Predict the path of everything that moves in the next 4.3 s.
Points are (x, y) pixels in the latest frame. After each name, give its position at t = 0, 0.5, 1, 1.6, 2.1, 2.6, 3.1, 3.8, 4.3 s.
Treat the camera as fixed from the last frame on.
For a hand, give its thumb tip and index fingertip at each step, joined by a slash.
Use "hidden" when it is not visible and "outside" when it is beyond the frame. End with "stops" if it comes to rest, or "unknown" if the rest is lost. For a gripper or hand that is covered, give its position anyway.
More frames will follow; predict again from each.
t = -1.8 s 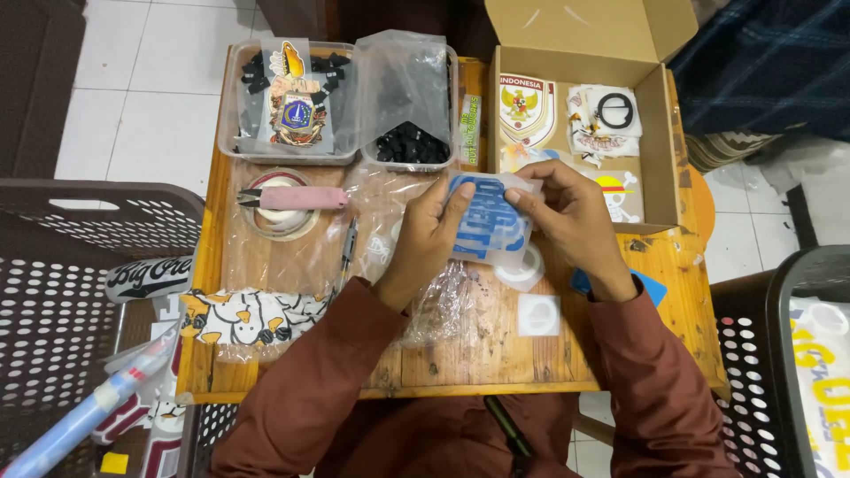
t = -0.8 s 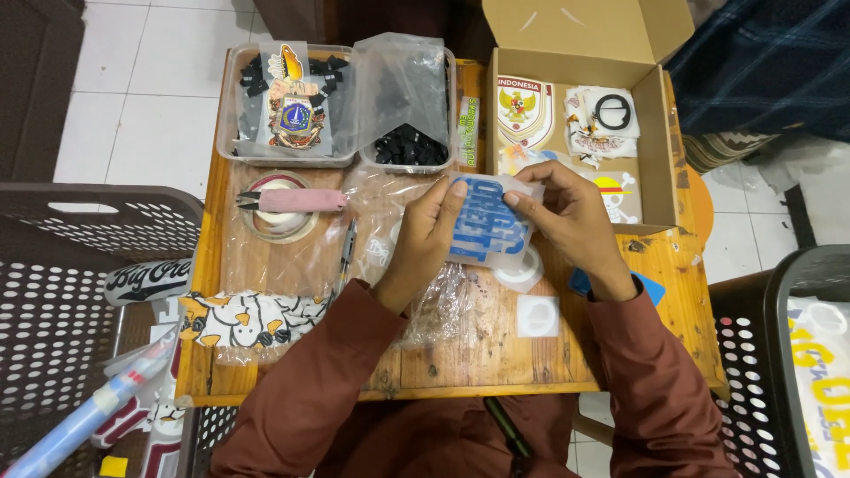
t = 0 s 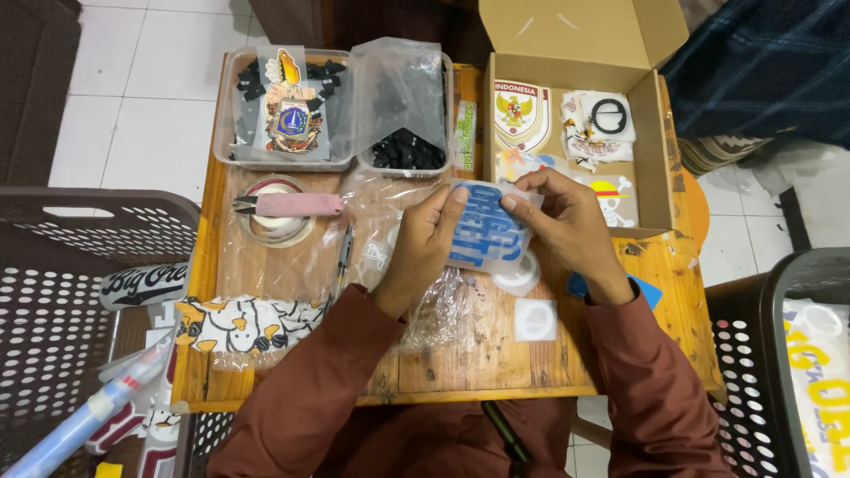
left hand: (469, 186)/(473, 231) (467, 183)/(468, 229) (465, 185)/(468, 231) (479, 191)/(470, 232) (473, 187)/(472, 222) (471, 188)/(478, 215) (459, 184)/(473, 216) (481, 191)/(483, 211) (477, 187)/(475, 214)
right hand: (506, 203)/(510, 195) (505, 204)/(507, 196) (505, 201)/(508, 193) (508, 196)/(508, 181) (509, 204)/(512, 172) (510, 204)/(509, 172) (512, 204)/(511, 172) (507, 203)/(506, 174) (548, 184)/(550, 157)

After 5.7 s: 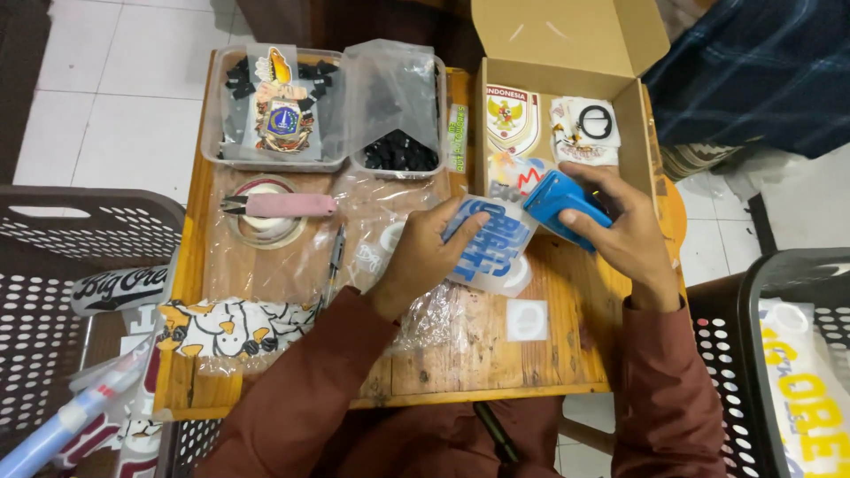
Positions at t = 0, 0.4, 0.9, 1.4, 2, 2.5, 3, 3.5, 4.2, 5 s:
blue-lettered sticker packet: (490, 243) (492, 245) (501, 246) (505, 261) (507, 258) (501, 268) (506, 260) (508, 263) stops
blue hole punch: (566, 211) (562, 216) (561, 234) (577, 231) (590, 250) (572, 249) (567, 254) (559, 253) (558, 262) (555, 262)
left hand: (491, 215)/(473, 244) (491, 226)/(499, 216) (498, 243)/(516, 227) (508, 273)/(528, 269) (513, 291)/(532, 288) (507, 284)/(523, 272) (491, 249)/(510, 231) (498, 254)/(517, 234) (504, 272)/(520, 254) (504, 271)/(519, 253)
right hand: (558, 216)/(568, 165) (539, 255)/(551, 185) (551, 265)/(563, 212) (552, 284)/(580, 268) (566, 299)/(574, 300) (544, 301)/(573, 270) (553, 273)/(575, 227) (550, 279)/(582, 227) (540, 289)/(580, 249) (551, 288)/(576, 246)

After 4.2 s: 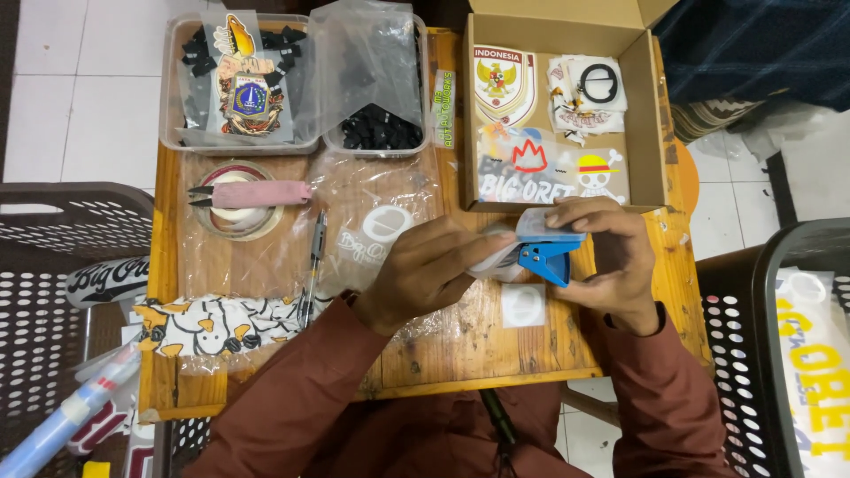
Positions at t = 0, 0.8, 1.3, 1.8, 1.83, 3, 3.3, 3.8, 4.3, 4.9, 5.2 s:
blue-lettered sticker packet: (497, 255) (496, 256) (496, 257) (496, 256) (495, 256) (477, 246) (477, 253) (469, 242) (469, 256) (469, 246) (472, 244)
blue hole punch: (550, 252) (545, 252) (546, 251) (544, 251) (544, 251) (523, 255) (521, 259) (528, 247) (529, 244) (573, 267) (619, 281)
left hand: (492, 261)/(509, 241) (492, 259)/(508, 240) (491, 260)/(507, 241) (493, 258)/(509, 239) (493, 259)/(509, 239) (521, 277)/(517, 234) (521, 279)/(519, 245) (498, 261)/(506, 232) (484, 240)/(481, 235) (479, 221)/(462, 236) (474, 222)/(469, 223)
right hand: (536, 274)/(579, 230) (548, 273)/(575, 226) (550, 276)/(573, 224) (550, 274)/(572, 228) (549, 275)/(572, 228) (535, 271)/(549, 237) (530, 272)/(540, 247) (536, 262)/(551, 239) (538, 261)/(552, 235) (570, 274)/(583, 210) (609, 276)/(607, 236)

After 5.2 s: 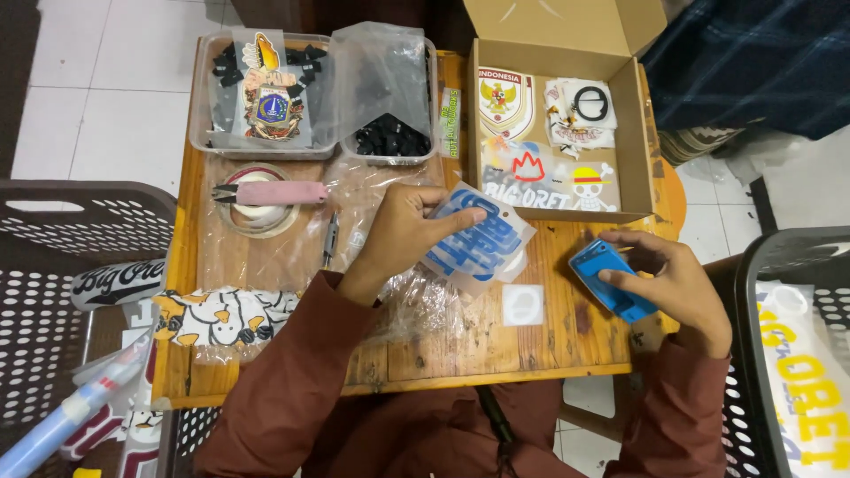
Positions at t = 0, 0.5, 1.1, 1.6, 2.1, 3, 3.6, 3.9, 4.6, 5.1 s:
blue-lettered sticker packet: (478, 238) (467, 235) (349, 172) (300, 197) (396, 287) (398, 330) (394, 332) (389, 335) (395, 334) (395, 331)
left hand: (480, 216)/(475, 218) (475, 209)/(469, 214) (363, 135)/(361, 141) (383, 137)/(368, 160) (421, 221)/(398, 245) (413, 258)/(373, 307) (400, 278)/(383, 276) (375, 260)/(374, 251) (381, 228)/(376, 194) (350, 269)/(336, 233)
right hand: (603, 274)/(600, 239) (616, 267)/(610, 232) (553, 226)/(549, 215) (443, 191)/(443, 163) (438, 233)/(434, 220) (436, 261)/(434, 238) (425, 278)/(420, 265) (422, 282)/(419, 269) (425, 284)/(421, 273) (424, 282)/(424, 265)

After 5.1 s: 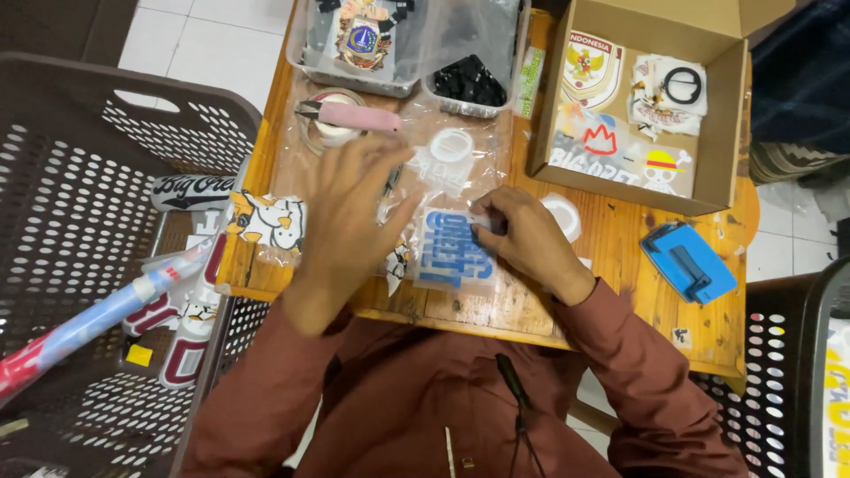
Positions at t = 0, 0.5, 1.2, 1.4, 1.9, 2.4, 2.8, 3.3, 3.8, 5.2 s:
duck-pattern sticker strip: (396, 262) (338, 244) (375, 242) (375, 242) (364, 244) (373, 231) (390, 240) (422, 226) (400, 240) (402, 183)
pink thread snips: (352, 116) (352, 116) (352, 116) (352, 116) (352, 116) (352, 116) (352, 116) (352, 116) (352, 116) (475, 152)
black and clear pen: (390, 183) (390, 183) (379, 177) (377, 168) (369, 171) stops
left hand: (417, 193)/(413, 153) (334, 247)/(331, 232) (378, 201)/(367, 192) (375, 187)/(368, 158) (380, 223)/(388, 209) (387, 235)/(393, 229) (407, 239)/(412, 235) (406, 198)/(391, 168) (400, 224)/(413, 212) (411, 203)/(414, 142)
right hand: (477, 233)/(480, 217) (473, 229)/(475, 217) (487, 196)/(485, 188) (484, 198)/(482, 190) (453, 227)/(450, 223) (410, 270)/(425, 225) (443, 227)/(444, 224) (470, 228)/(480, 229) (464, 168)/(469, 175) (432, 173)/(441, 176)

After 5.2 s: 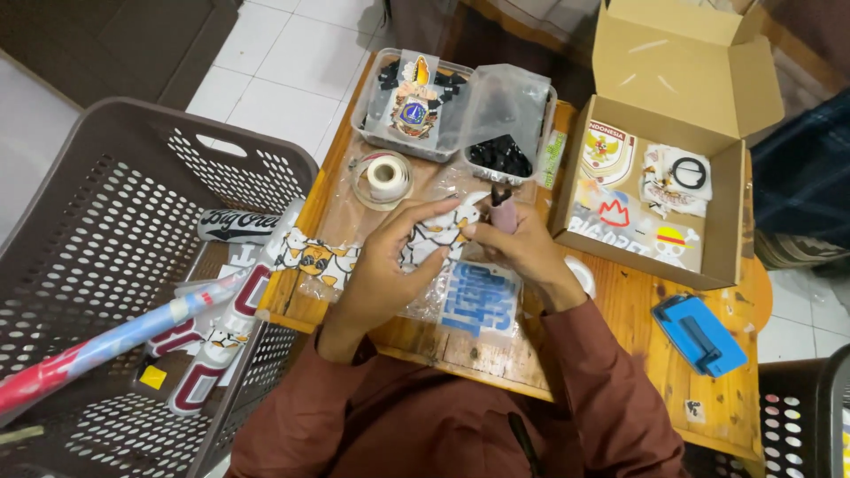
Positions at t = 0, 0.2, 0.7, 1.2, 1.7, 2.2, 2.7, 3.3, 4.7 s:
duck-pattern sticker strip: (440, 234) (455, 239) (454, 235) (454, 202) (465, 202) (458, 176) (448, 166) (449, 168) (455, 171)
pink thread snips: (503, 214) (520, 212) (526, 217) (527, 202) (533, 199) (531, 195) (504, 221) (498, 223) (498, 216)
left hand: (449, 251)/(458, 201) (469, 273)/(475, 237) (470, 238)/(462, 233) (455, 171)/(447, 170) (483, 194)/(484, 163) (486, 196)/(476, 144) (472, 184)/(455, 133) (477, 185)/(459, 136) (483, 190)/(466, 137)
right hand: (464, 228)/(471, 232) (481, 227)/(477, 219) (476, 243)/(491, 230) (481, 214)/(496, 222) (495, 202)/(511, 218) (503, 187)/(501, 198) (513, 201)/(488, 209) (503, 201)/(480, 212) (502, 202)/(485, 218)

